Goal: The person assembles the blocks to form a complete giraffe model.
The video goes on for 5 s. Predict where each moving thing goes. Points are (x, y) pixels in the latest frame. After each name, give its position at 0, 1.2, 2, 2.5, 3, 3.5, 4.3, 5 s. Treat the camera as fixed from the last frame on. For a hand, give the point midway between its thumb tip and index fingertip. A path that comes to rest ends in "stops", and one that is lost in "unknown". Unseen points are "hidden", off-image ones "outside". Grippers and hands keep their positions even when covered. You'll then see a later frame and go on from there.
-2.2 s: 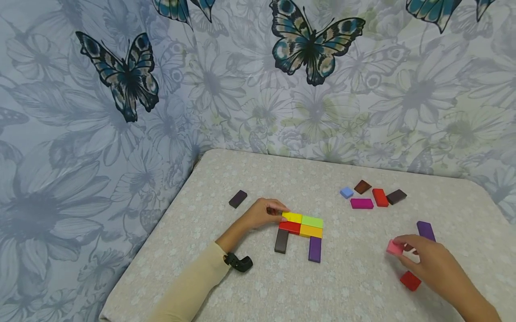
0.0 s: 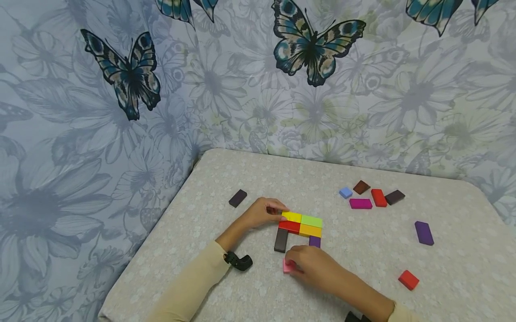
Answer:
pink square block: (288, 266) (278, 259) stops
right hand: (282, 270) (275, 264) (274, 259) (308, 251) (351, 246) (386, 252) (402, 281) (397, 282)

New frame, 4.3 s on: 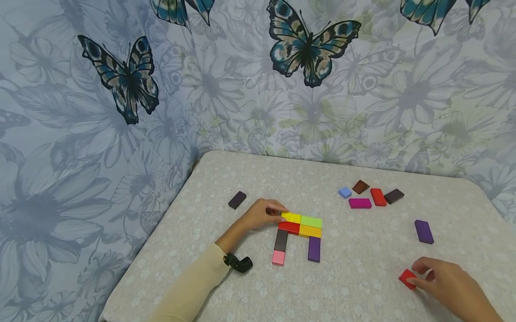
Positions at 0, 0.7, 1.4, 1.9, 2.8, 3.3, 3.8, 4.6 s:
red square block: (408, 279) (406, 278) (377, 272) (353, 274) (322, 275) (316, 271) (313, 266) (314, 266)
right hand: (402, 280) (397, 281) (371, 278) (347, 281) (317, 281) (312, 278) (310, 272) (325, 248)

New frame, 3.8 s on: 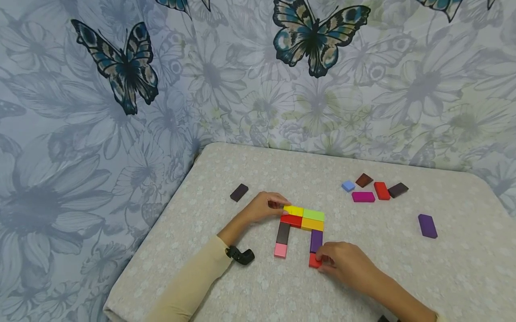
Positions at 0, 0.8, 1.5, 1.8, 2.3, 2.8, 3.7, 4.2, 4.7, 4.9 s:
purple rectangular block: (427, 225) (427, 225) (427, 225) (427, 225) (427, 225) (428, 226) (411, 212) (392, 210) (368, 211) (357, 213)
right hand: (312, 267) (327, 243) (376, 215) (391, 214) (413, 221) (420, 227) (403, 215) (384, 213) (362, 215) (351, 215)

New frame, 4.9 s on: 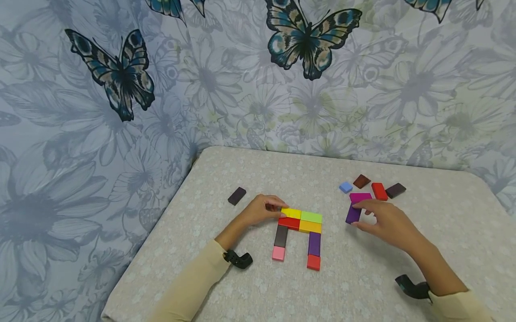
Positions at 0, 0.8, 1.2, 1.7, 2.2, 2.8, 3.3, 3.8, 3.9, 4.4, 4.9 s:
purple rectangular block: (354, 214) (333, 218) stops
magenta rectangular block: (360, 197) (360, 197) (360, 197) (360, 197) (360, 197) (360, 197) (360, 195) (357, 198) (354, 199) (345, 201) (343, 202)
right hand: (347, 217) (325, 222) (326, 221) (323, 221) (331, 209) (357, 197) (353, 194) (350, 199) (348, 200) (340, 198) (339, 198)

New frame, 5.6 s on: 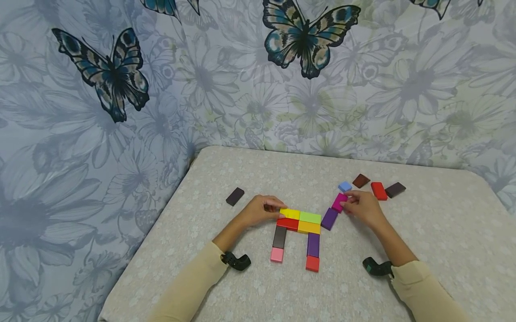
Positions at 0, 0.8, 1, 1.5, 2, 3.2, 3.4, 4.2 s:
red rectangular block: (379, 191) (379, 191) (379, 191) (379, 190) (372, 194) (349, 188) stops
right hand: (337, 199) (345, 191) (358, 186) (370, 192) (366, 196) (344, 189) stops

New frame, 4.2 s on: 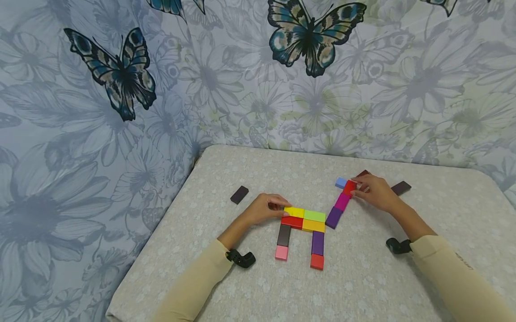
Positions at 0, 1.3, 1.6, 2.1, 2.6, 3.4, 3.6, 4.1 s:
dark brown rectangular block: (401, 188) (391, 187) (378, 185) (366, 179) (357, 176) (355, 178) hidden hidden
brown trapezoid block: (364, 174) (364, 174) (364, 174) (358, 174) (350, 171) stops
right hand: (347, 186) (386, 189) (374, 187) (360, 181) (352, 177) (348, 173) (340, 178) (334, 184)

